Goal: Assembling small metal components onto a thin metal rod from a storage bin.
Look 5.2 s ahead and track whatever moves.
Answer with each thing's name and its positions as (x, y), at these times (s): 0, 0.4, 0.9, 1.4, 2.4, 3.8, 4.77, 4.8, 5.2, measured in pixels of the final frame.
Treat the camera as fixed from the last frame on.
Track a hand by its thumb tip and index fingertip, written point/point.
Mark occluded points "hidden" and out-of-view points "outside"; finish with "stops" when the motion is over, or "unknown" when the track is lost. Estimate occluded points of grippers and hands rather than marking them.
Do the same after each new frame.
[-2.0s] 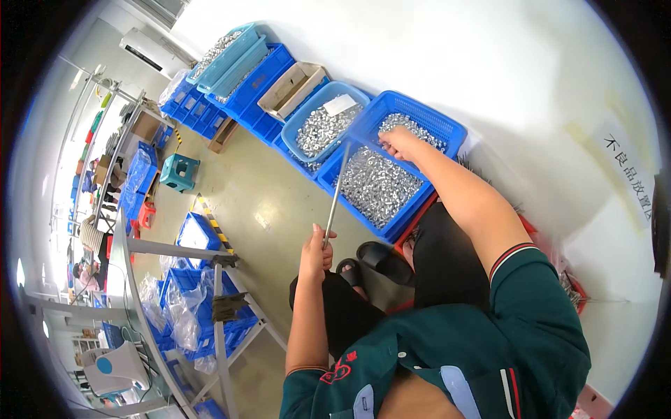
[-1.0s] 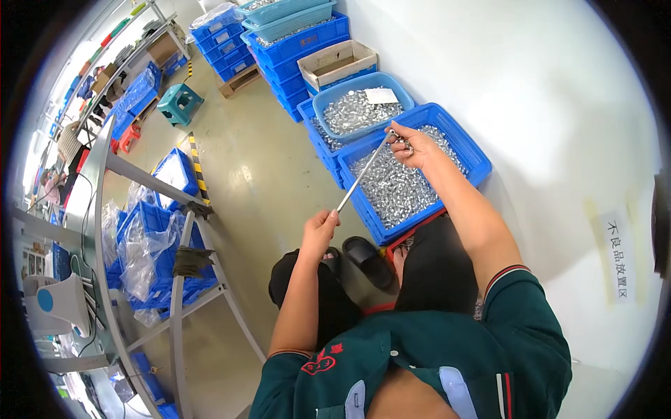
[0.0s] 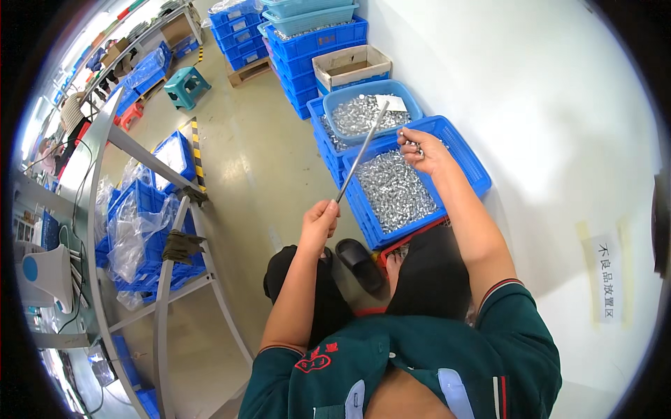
thin metal rod: (361, 155) (370, 165) (370, 172) (368, 173) (369, 168) (357, 160) (366, 177) (366, 178) (370, 170)
handful of small metal components: (413, 146) (415, 140) (414, 143) (412, 145) (413, 143) (402, 154) (410, 146) (410, 146) (417, 144)
right hand: (405, 128)/(399, 133) (411, 119)/(402, 125) (405, 123)/(402, 131) (401, 124)/(396, 135) (410, 116)/(404, 129) (393, 144)/(386, 143) (397, 126)/(399, 136) (398, 128)/(400, 138) (406, 125)/(402, 133)

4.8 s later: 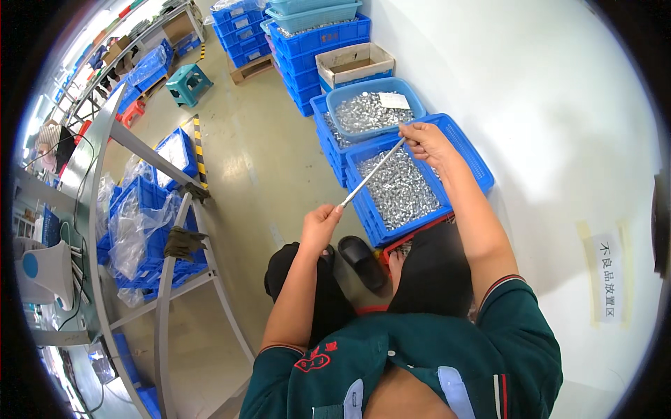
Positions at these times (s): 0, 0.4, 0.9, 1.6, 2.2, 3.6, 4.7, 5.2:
thin metal rod: (370, 175) (375, 166) (371, 158) (366, 158) (371, 163) (369, 153) (371, 173) (369, 162)
handful of small metal components: (414, 144) (422, 141) (393, 162) (408, 150) (412, 145) (400, 156) (417, 146) (409, 150)
right hand: (402, 125)/(404, 135) (411, 122)/(406, 130) (375, 157)/(376, 163) (401, 131)/(395, 141) (406, 131)/(401, 136) (388, 146)/(383, 153) (401, 134)/(399, 137) (399, 137)/(394, 141)

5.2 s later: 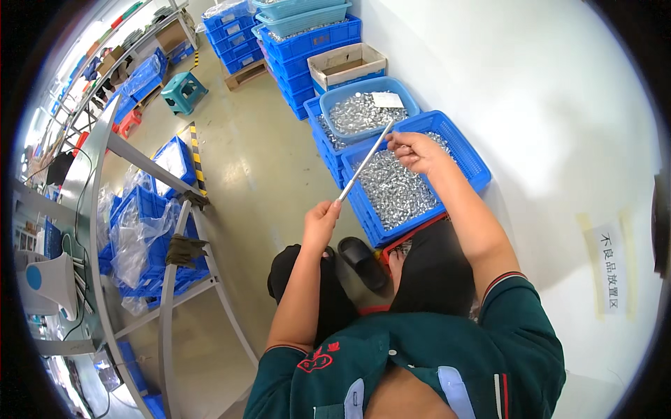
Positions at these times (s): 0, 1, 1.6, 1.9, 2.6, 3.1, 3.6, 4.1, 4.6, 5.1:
handful of small metal components: (405, 149) (407, 137) (409, 143) (384, 164) (403, 143) (409, 141) (393, 156) (411, 134) (396, 146) (404, 137)
right hand: (395, 136)/(390, 140) (399, 121)/(392, 128) (399, 128)/(393, 133) (365, 158)/(364, 166) (399, 125)/(394, 135) (400, 122)/(396, 131) (382, 153)/(374, 152) (410, 119)/(404, 125) (388, 129)/(378, 140) (404, 121)/(397, 133)

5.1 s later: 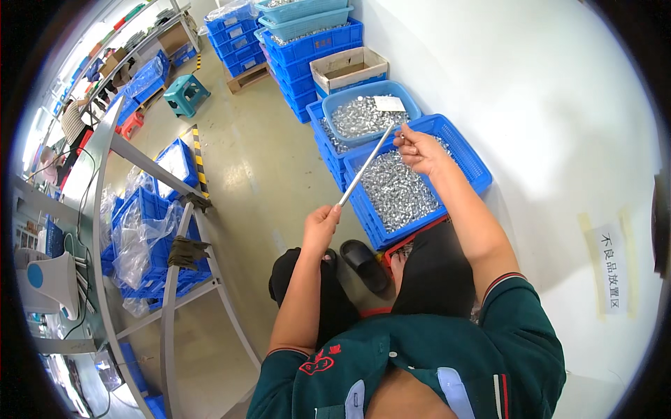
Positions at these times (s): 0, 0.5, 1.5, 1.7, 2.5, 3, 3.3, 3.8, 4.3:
right hand: (404, 124)/(397, 136) (403, 126)/(401, 132) (403, 138)/(398, 138) (404, 131)/(400, 136) (396, 130)/(400, 137) (402, 132)/(395, 135) (409, 123)/(402, 132) (399, 123)/(384, 138) (395, 177)/(398, 168)

